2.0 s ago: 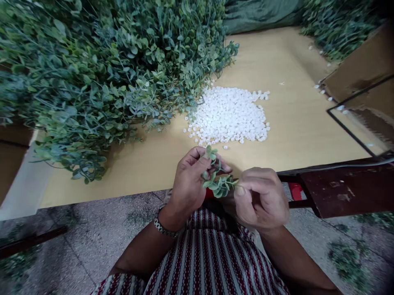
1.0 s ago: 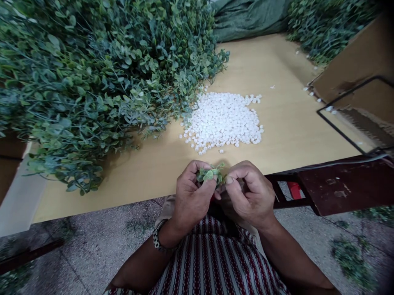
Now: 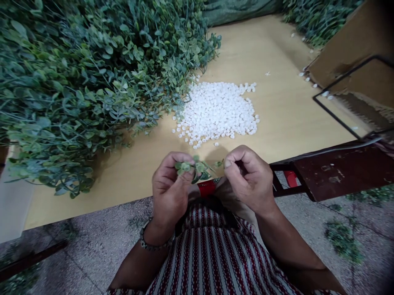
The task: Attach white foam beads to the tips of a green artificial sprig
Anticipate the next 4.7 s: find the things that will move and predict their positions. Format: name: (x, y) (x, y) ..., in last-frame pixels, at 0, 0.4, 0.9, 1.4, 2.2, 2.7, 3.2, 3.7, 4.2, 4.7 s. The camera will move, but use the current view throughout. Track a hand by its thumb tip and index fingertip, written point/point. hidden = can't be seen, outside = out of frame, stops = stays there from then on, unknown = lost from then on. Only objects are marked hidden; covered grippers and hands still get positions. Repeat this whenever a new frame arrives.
green artificial sprig: (197, 170) (208, 170) (205, 170) (191, 163) (196, 162) (203, 166) (204, 168) (204, 169) (204, 169) (207, 169)
white foam bead: (216, 143) (216, 143) (216, 143) (216, 143) (223, 152) (224, 158) (222, 160) (222, 162) (220, 163) (224, 168)
left hand: (197, 166)/(194, 166) (215, 167)/(209, 167) (215, 166)/(210, 174) (205, 165)/(200, 167) (211, 163)/(207, 164) (218, 166)/(214, 168) (214, 168)/(214, 173) (217, 167)/(220, 169) (213, 169)/(216, 173) (219, 168)/(218, 172)
right hand: (228, 162)/(229, 169) (224, 163)/(227, 172) (221, 163)/(222, 171) (224, 148)/(219, 151) (222, 151)/(226, 154) (225, 156)/(228, 160) (225, 159)/(226, 163) (225, 161)/(226, 166) (224, 164)/(224, 167) (227, 162)/(226, 157)

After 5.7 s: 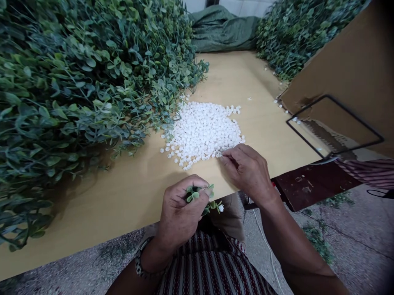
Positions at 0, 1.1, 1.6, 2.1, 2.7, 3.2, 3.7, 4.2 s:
right hand: (226, 155)/(225, 159) (228, 168)/(218, 166) (230, 166)/(222, 160) (220, 185)/(223, 186) (218, 185)/(221, 187) (217, 185)/(221, 187) (216, 184)/(219, 186) (217, 187)/(217, 189)

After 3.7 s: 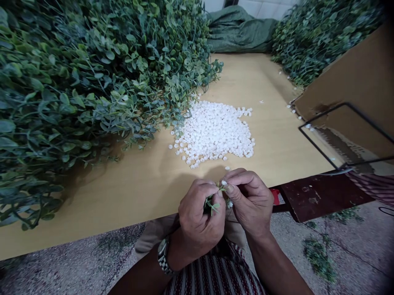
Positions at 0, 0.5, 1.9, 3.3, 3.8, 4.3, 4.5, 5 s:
green artificial sprig: (214, 200) (214, 200) (216, 198) (226, 205) (222, 199) (226, 202) (227, 203) (229, 205)
white foam bead: (230, 204) hidden (228, 209) (233, 216) (232, 209) (232, 216) stops
white foam bead: (223, 183) (223, 184) (222, 183) (237, 201) (233, 195) (238, 203) (239, 204) (241, 208)
white foam bead: (227, 167) (227, 167) (227, 167) (227, 167) (228, 169) (235, 184) stops
left hand: (215, 194)/(223, 198) (215, 194)/(224, 196) (217, 189)/(224, 195) (222, 190)/(228, 203) (217, 183)/(217, 193) (223, 188)/(229, 195) (223, 190)/(230, 198) (225, 191)/(232, 198)
right hand: (224, 185)/(227, 187) (224, 188)/(225, 190) (226, 191)/(225, 187) (242, 182)/(238, 188) (230, 169)/(228, 172) (231, 190)/(238, 188) (230, 192)/(237, 187) (233, 191)/(236, 189)

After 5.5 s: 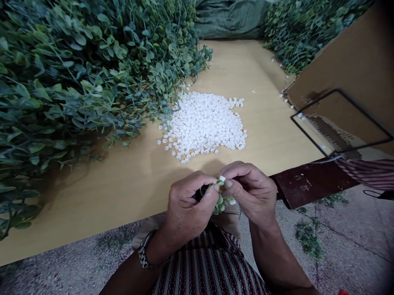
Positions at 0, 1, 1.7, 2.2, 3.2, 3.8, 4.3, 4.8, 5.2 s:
white foam bead: (232, 202) (237, 204) (230, 202) (234, 206) (235, 207) (231, 210) (233, 212) stops
right hand: (224, 182)/(225, 180) (220, 176)/(229, 183) (224, 175)/(226, 172) (224, 174)/(228, 177) (220, 179)/(223, 181) stops

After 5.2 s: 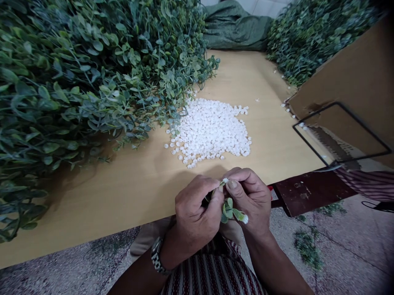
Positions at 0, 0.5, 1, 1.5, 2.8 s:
green artificial sprig: (228, 207) (233, 209) (233, 208) (230, 205) (217, 214)
white foam bead: (245, 219) (249, 218) (248, 216) (243, 213) (226, 212)
left hand: (218, 187)/(226, 192) (217, 190)/(229, 203) (217, 187)/(227, 197) (215, 186)/(224, 195) (222, 192)/(221, 199)
right hand: (228, 181)/(229, 186) (228, 181)/(229, 188) (226, 183)/(228, 190) (223, 185)/(223, 187) (225, 193)/(220, 195)

